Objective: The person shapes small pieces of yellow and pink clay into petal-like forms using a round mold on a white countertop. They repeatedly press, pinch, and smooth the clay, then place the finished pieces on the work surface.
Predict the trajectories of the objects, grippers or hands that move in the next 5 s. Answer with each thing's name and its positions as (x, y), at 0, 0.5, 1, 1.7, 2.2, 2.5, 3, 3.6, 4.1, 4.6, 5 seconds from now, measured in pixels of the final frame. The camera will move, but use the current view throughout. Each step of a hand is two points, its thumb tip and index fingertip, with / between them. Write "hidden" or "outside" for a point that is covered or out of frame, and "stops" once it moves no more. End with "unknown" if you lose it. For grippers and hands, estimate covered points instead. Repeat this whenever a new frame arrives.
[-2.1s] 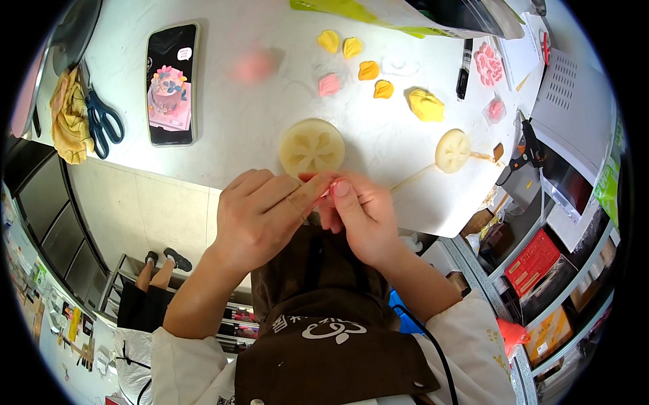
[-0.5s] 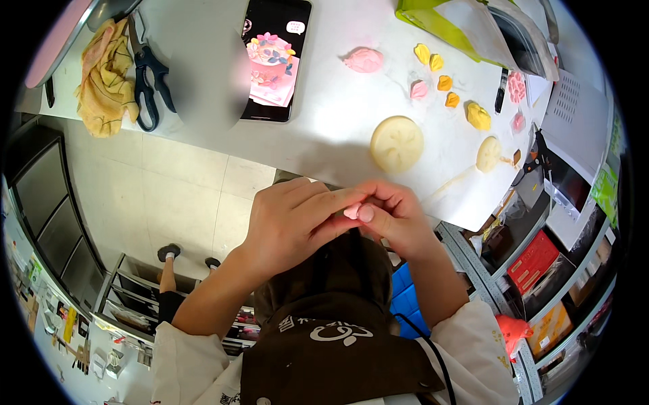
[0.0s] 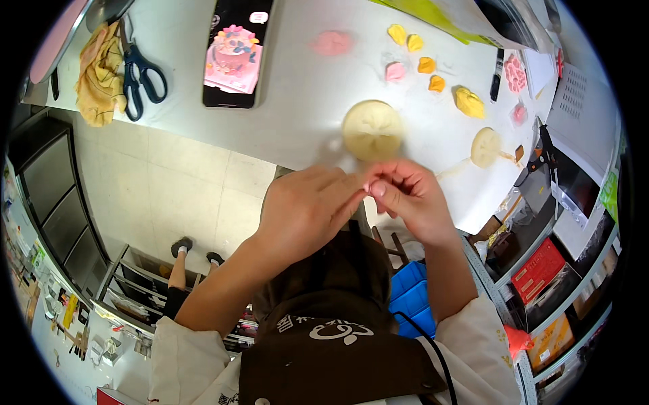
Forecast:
round cream silicone petal mold: (372, 130) (370, 131) (362, 126) (359, 122) (360, 124) (360, 123) (361, 126) (360, 125) (357, 129) (358, 124) (367, 121)
small pink clay petal: (366, 188) (387, 118) (381, 118) (373, 119) (370, 118) (368, 118) (375, 125) (374, 123) (372, 127) (376, 120) (376, 126)
left hand: (355, 196)/(364, 158) (357, 159)/(383, 109) (349, 172)/(368, 138) (368, 176)/(367, 169) (360, 186)/(361, 177) (370, 178)/(367, 169) (363, 179)/(361, 175) (363, 189)/(361, 188) (354, 183)/(358, 179) (362, 175)/(363, 162) (337, 138)/(339, 130)
right hand: (373, 179)/(362, 174) (393, 125)/(398, 118) (389, 139)/(381, 125) (398, 163)/(385, 126) (396, 165)/(378, 118) (394, 172)/(378, 120) (431, 373)/(411, 372) outside outside/(428, 397) (364, 361)/(347, 358) (401, 169)/(387, 129)

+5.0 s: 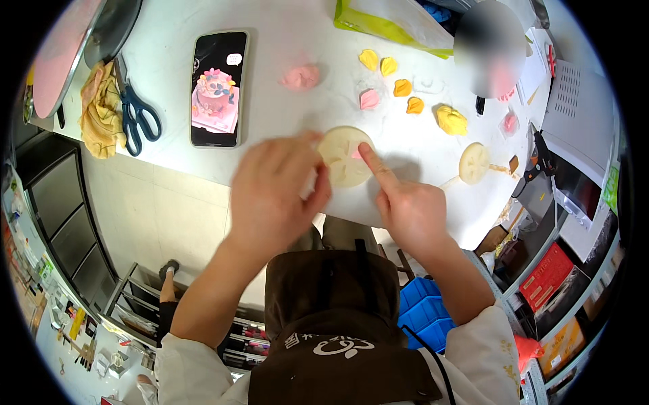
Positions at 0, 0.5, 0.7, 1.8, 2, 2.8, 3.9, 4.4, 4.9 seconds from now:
lump of pink clay: (301, 77) (320, 133) (326, 197) (309, 107) (306, 93) stops
left hand: (313, 172)/(313, 165) (312, 144)/(322, 119) (315, 203)/(337, 181) (322, 98)/(333, 79) (351, 182)/(362, 160) (351, 206)/(354, 191) (341, 210)/(338, 209) (340, 206)/(337, 206) (338, 219)/(335, 214)
right hand: (385, 194)/(368, 156) (338, 137)/(341, 134) (336, 195)/(335, 188) (377, 171)/(376, 162) (372, 172)/(371, 167) (362, 198)/(351, 198) (389, 187)/(368, 144) (387, 188)/(360, 151) (394, 187)/(364, 147)

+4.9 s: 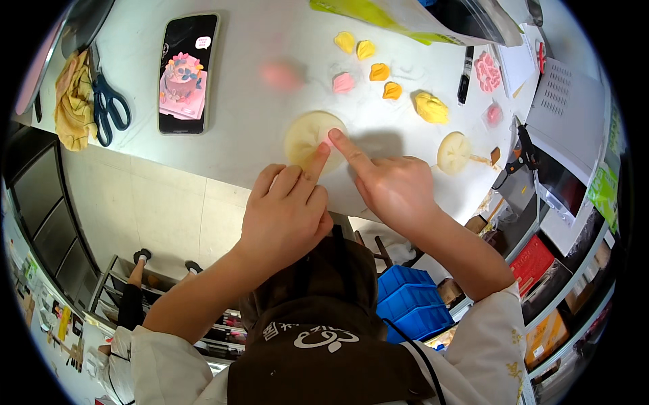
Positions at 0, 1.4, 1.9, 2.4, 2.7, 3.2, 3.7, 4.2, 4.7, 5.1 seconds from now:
round cream silicone petal mold: (315, 141) (315, 141) (315, 141) (315, 141) (315, 141) (315, 141) (315, 141) (315, 141) (321, 140) (318, 154)
small pink clay petal: (330, 141) (332, 135) (326, 138) (327, 135) (331, 138) (327, 137) (325, 139) (327, 137) (329, 139) (317, 146)
left hand: (312, 207)/(308, 202) (330, 195)/(323, 190) (312, 196)/(308, 194) (323, 192)/(318, 187) (319, 201)/(311, 197) (321, 192)/(318, 189) (326, 204)/(322, 203) (317, 191)/(316, 188) (318, 166)/(317, 126) (315, 170)/(316, 119)
right hand: (371, 175)/(340, 133) (373, 180)/(344, 133) (369, 179)/(334, 134) (375, 167)/(341, 120) (375, 172)/(340, 132) (369, 178)/(341, 129) (364, 173)/(337, 128) (362, 171)/(337, 126) (332, 168)/(345, 134) (330, 169)/(344, 118)

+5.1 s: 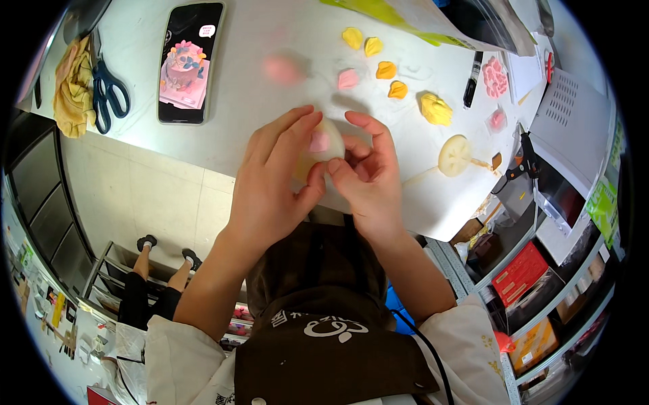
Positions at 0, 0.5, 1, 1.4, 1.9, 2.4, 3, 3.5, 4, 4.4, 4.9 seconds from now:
round cream silicone petal mold: (319, 150) (312, 147) (312, 158) (313, 172) (314, 182) (324, 159) stops
lump of pink clay: (284, 69) (284, 69) (284, 69) (284, 69) (284, 69) (284, 69) (290, 76) (321, 201) (338, 260) (305, 175) (273, 91)
small pink clay petal: (318, 142) (305, 150) (305, 153) (304, 153) (300, 155) (320, 146) (357, 103) stops
small pink clay piece: hidden hidden hidden hidden hidden hidden hidden hidden hidden (368, 176) (355, 156)
left hand: (315, 165)/(319, 114) (319, 167)/(310, 121) (320, 169)/(307, 119) (302, 179)/(292, 140) (299, 164)/(298, 143) (299, 130)/(311, 133) (285, 93)/(294, 61) (321, 215)/(326, 185) (337, 265)/(321, 253) (285, 132)/(293, 118) (302, 180)/(308, 143)
right hand: (330, 166)/(347, 114) (325, 160)/(339, 98) (327, 150)/(329, 107) (332, 147)/(329, 108) (331, 162)/(333, 120) (327, 160)/(332, 145) (366, 127)/(371, 116) (322, 202)/(320, 204) (352, 253)/(365, 251) (367, 185)/(358, 171) (356, 163)/(354, 153)

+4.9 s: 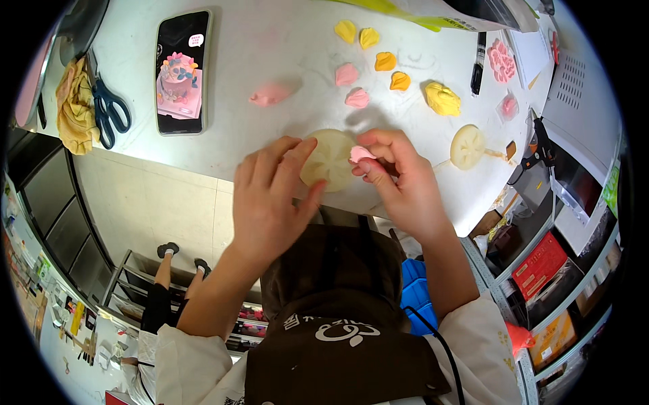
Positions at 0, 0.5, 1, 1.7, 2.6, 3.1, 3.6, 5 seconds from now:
round cream silicone petal mold: (328, 160) (328, 159) (328, 160) (328, 159) (329, 159) (320, 156) (315, 150) (315, 150)
small pink clay piece: (361, 154) (342, 151) (357, 174) (358, 180) (347, 162) (337, 154) (328, 155) (325, 154)
left hand: (308, 182)/(310, 144) (317, 189)/(332, 154) (300, 190)/(304, 143) (304, 171)/(305, 123) (336, 186)/(330, 136) (311, 186)/(320, 143) (306, 182)/(310, 157) (321, 219)/(314, 217)
right hand: (362, 161)/(360, 150) (358, 160)/(352, 151) (367, 176)/(364, 168) (366, 187)/(367, 176) (357, 165)/(354, 156) (351, 164)/(352, 155) (340, 163)/(342, 155) (361, 198)/(338, 153)

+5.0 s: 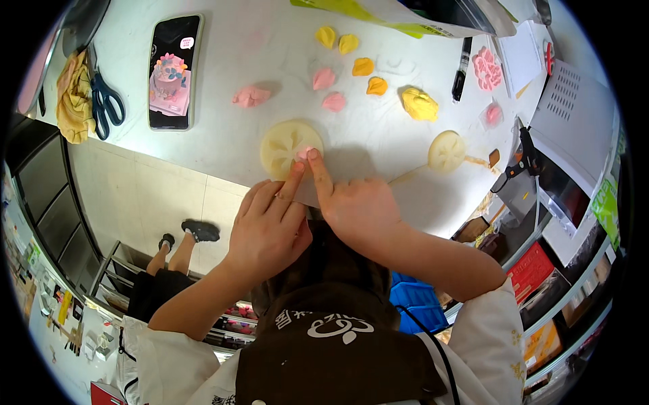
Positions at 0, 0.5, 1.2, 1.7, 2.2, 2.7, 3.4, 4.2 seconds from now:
lump of pink clay: (250, 96) (250, 96) (250, 96) (250, 96) (265, 100) (294, 215) (277, 108) (280, 92)
small pink clay piece: (304, 154) (311, 152) (316, 152) (317, 152) (311, 151) stops
left hand: (298, 216)/(291, 213) (300, 221)/(293, 215) (289, 223)/(286, 216) (299, 204)/(298, 190) (258, 113)/(265, 87) (291, 218)/(305, 193) (272, 117)/(279, 92) (288, 195)/(288, 196)
right hand: (337, 197)/(317, 153) (348, 198)/(321, 153) (352, 199)/(323, 150) (346, 200)/(324, 146) (336, 202)/(316, 156) (302, 213)/(298, 209) (324, 170)/(328, 161) (341, 175)/(316, 148)

